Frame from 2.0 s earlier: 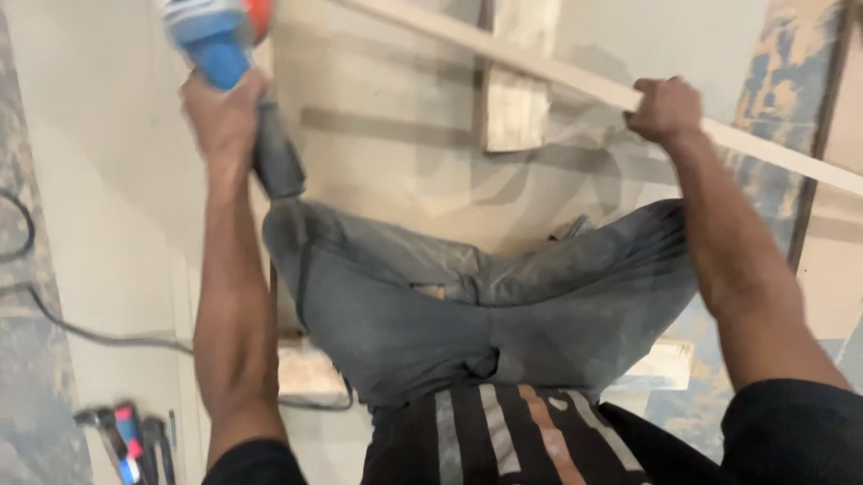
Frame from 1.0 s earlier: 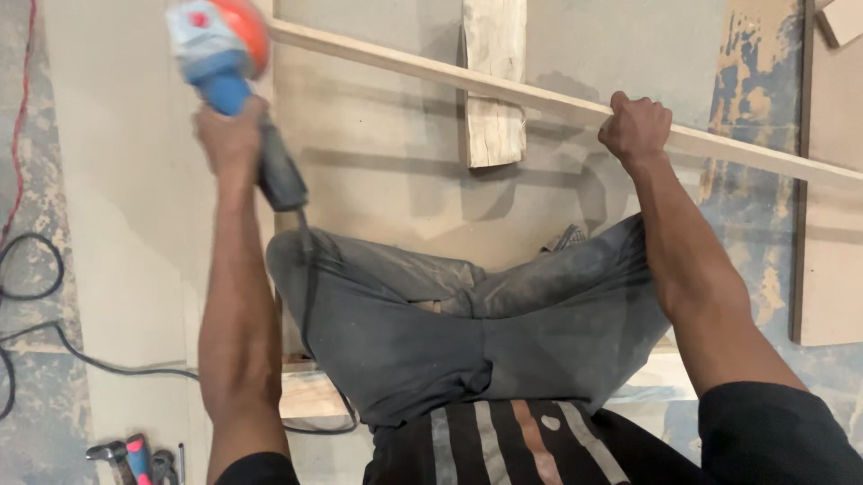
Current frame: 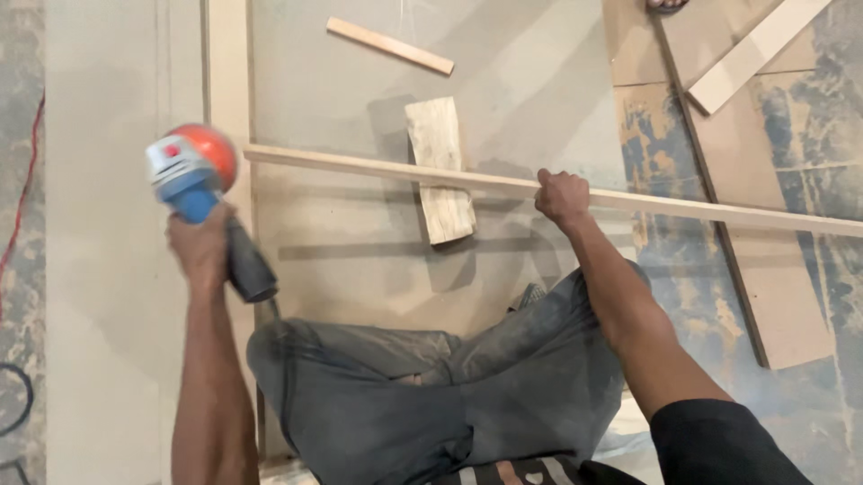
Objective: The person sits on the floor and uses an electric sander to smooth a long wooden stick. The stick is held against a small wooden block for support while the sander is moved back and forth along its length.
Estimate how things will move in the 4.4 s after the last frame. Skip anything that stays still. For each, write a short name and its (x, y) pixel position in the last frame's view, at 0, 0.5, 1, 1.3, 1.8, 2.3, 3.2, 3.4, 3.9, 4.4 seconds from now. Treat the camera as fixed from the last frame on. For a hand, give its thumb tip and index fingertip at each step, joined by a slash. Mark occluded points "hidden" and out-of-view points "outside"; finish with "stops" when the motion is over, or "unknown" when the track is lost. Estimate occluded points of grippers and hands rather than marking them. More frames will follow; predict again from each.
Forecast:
blue electric sander with orange disc: (197, 203) (398, 219) (243, 209) (241, 213) (361, 211) (261, 214) (297, 243) stops
left hand: (236, 209)/(210, 204) (412, 238)/(379, 205) (273, 220)/(242, 211) (272, 230)/(241, 218) (379, 230)/(342, 200) (289, 224)/(261, 213) (322, 246)/(294, 237) (322, 248)/(290, 234) (324, 247)/(294, 236) (323, 249)/(303, 244)
right hand: (547, 192)/(548, 186) (545, 188)/(546, 182) (547, 194)/(547, 188) (545, 196)/(545, 190) (543, 190)/(541, 181) (539, 182)/(537, 175) (538, 182)/(534, 176) (536, 181)/(532, 175) (538, 181)/(532, 174) (541, 175)/(535, 172)

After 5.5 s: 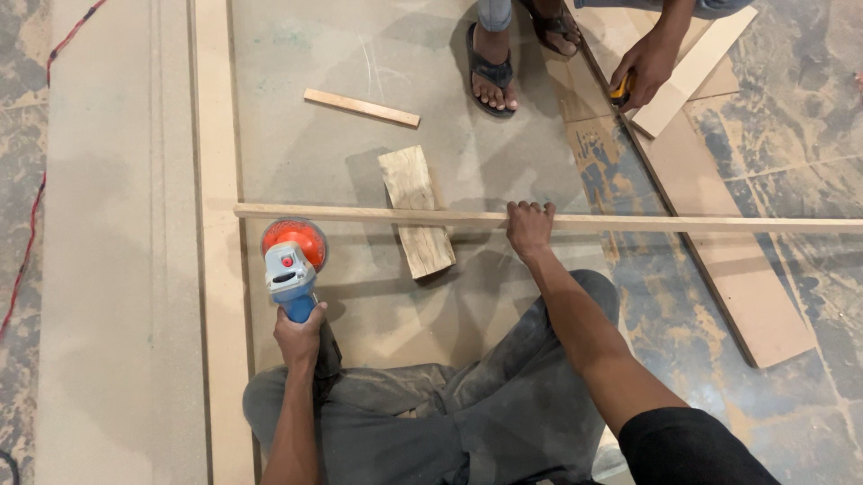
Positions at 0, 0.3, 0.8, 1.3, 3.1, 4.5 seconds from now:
blue electric sander with orange disc: (298, 304) (296, 304) (313, 263) (310, 258) (273, 268) (246, 271)
long thin wooden stick: (537, 221) (535, 220) (534, 225) (535, 223) hidden (571, 219)
left hand: (323, 304)/(301, 301) (322, 303)/(301, 301) (334, 270)/(309, 266) (334, 268)/(311, 268) (298, 274)/(272, 269) (280, 276)/(272, 276)

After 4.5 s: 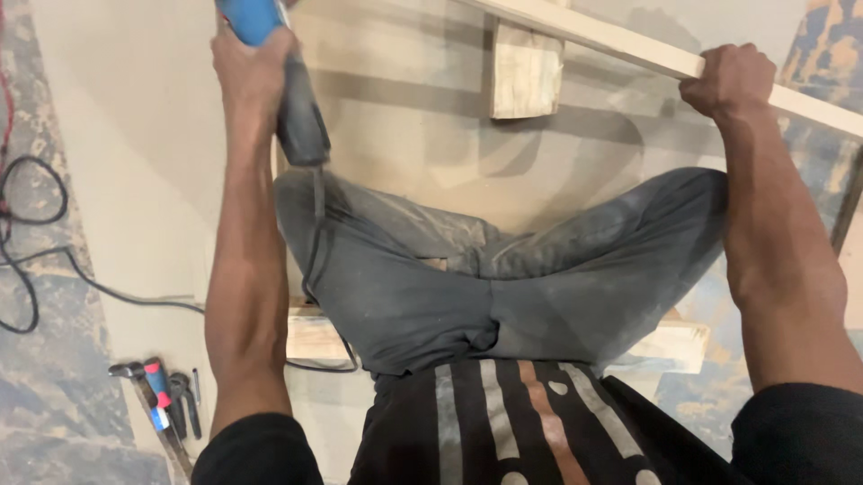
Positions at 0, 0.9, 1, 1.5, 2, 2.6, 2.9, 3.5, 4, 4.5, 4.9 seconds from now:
blue electric sander with orange disc: (255, 20) (329, 53) (439, 96) (243, 32) (513, 117) (210, 28) (488, 120) (204, 48) (320, 51) (407, 71) (378, 76)
long thin wooden stick: (721, 78) (721, 73) (725, 79) (728, 82) (735, 83) (730, 87) (737, 88) (729, 106) (714, 87) (714, 80) (722, 87)
left hand: (303, 44)/(291, 38) (361, 83)/(343, 69) (446, 122)/(418, 94) (286, 39)/(276, 49) (510, 144)/(484, 98) (249, 35)/(234, 36) (490, 144)/(459, 104) (242, 55)/(228, 51) (357, 73)/(333, 55) (428, 95)/(399, 60) (405, 96)/(381, 77)
right hand: (695, 80)/(705, 74) (692, 93)/(704, 81) (695, 92)/(706, 80) (694, 97)/(706, 84) (698, 96)/(714, 82) (689, 103)/(712, 87) (697, 104)/(721, 97) (679, 113)/(689, 80) (677, 91)/(684, 79) (676, 84)/(681, 73) (682, 86)/(694, 77)

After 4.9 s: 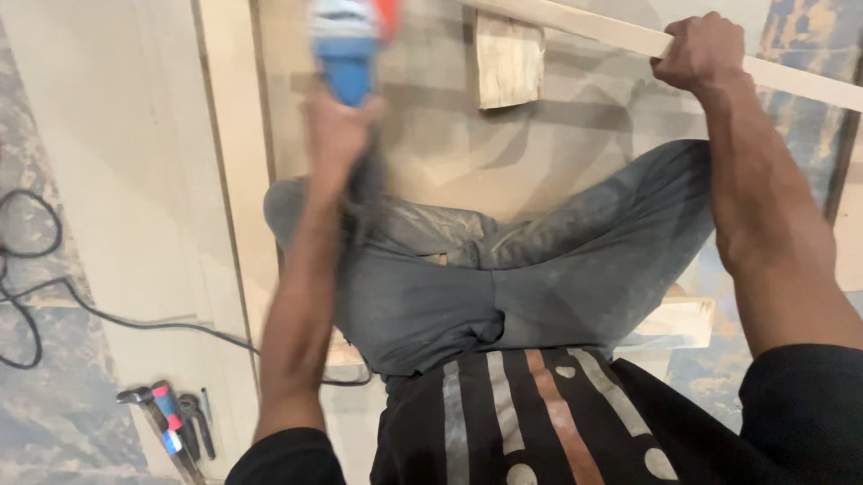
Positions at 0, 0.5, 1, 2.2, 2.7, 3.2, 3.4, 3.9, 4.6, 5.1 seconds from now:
blue electric sander with orange disc: (348, 77) (320, 60) (426, 91) (449, 91) (272, 51) (457, 72) (211, 35) (485, 99) (214, 34) (438, 82)
left hand: (377, 95)/(352, 77) (363, 76)/(327, 48) (439, 113)/(412, 80) (462, 113)/(426, 75) (314, 71)/(278, 47) (470, 102)/(432, 62) (262, 36)/(232, 35) (488, 124)/(454, 84) (267, 54)/(242, 44) (451, 110)/(414, 64)
right hand: (659, 59)/(670, 49) (674, 53)/(676, 46) (670, 51)/(677, 43) (661, 62)/(671, 49) (668, 58)/(672, 63) (681, 58)/(683, 51) (679, 62)/(680, 54) (674, 63)/(679, 59) (672, 62)/(673, 59) (661, 62)/(667, 56)

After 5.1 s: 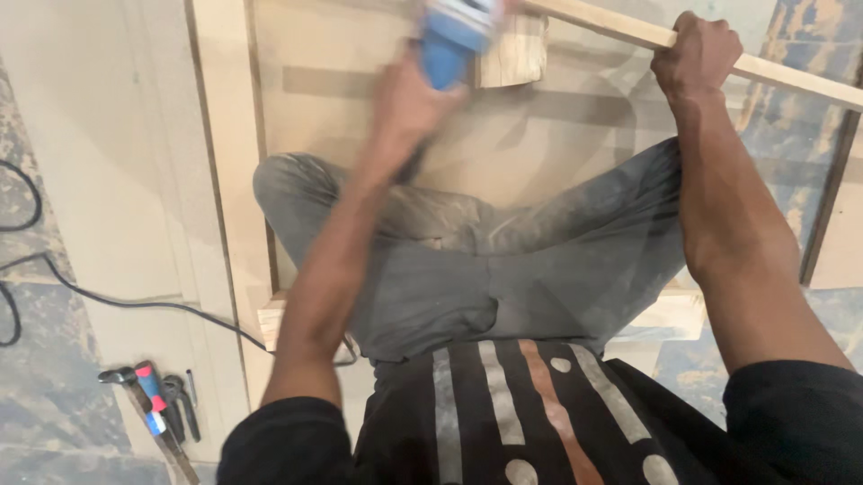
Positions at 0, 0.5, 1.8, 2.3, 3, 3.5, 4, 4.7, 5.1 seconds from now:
blue electric sander with orange disc: (445, 61) (189, 1) (463, 71) (187, 11) (480, 74) (224, 12) (410, 61) (499, 101) (212, 29)
left hand: (457, 89)/(421, 41) (241, 26)/(223, 21) (476, 101)/(442, 60) (228, 8)/(222, 19) (487, 106)/(451, 54) (261, 28)/(232, 18) (432, 88)/(391, 47) (501, 128)/(473, 82) (255, 36)/(244, 42)
right hand: (672, 51)/(678, 45) (674, 56)/(677, 52) (677, 54)/(685, 50) (668, 63)/(671, 51) (670, 61)/(678, 50) (674, 64)/(680, 56) (667, 67)/(679, 55) (666, 72)/(684, 55) (663, 86)/(684, 50)

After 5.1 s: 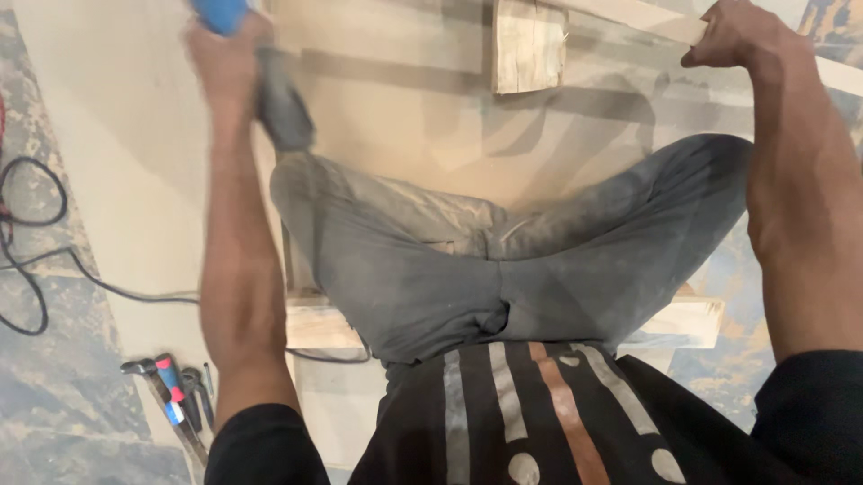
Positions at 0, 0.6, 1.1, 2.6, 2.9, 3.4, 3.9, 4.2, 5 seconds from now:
blue electric sander with orange disc: (222, 13) (479, 81) (249, 22) (222, 22) (448, 81) (299, 37) (231, 25) (416, 84) (397, 93)
long thin wooden stick: (735, 40) (743, 38) (738, 33) (744, 38) (754, 40) (759, 34) (759, 36) (759, 38) (731, 51)
left hand: (265, 20)/(255, 27) (483, 116)/(448, 67) (293, 36)/(270, 31) (275, 35)/(263, 39) (451, 116)/(418, 74) (333, 61)/(302, 48) (271, 34)/(256, 31) (427, 109)/(390, 69) (419, 126)/(375, 75)
right hand: (686, 66)/(709, 28) (704, 48)/(713, 37) (720, 44)/(717, 38) (722, 47)/(724, 38) (731, 44)/(737, 37) (717, 57)/(727, 37) (711, 61)/(732, 42) (715, 61)/(737, 40) (673, 78)/(680, 25)

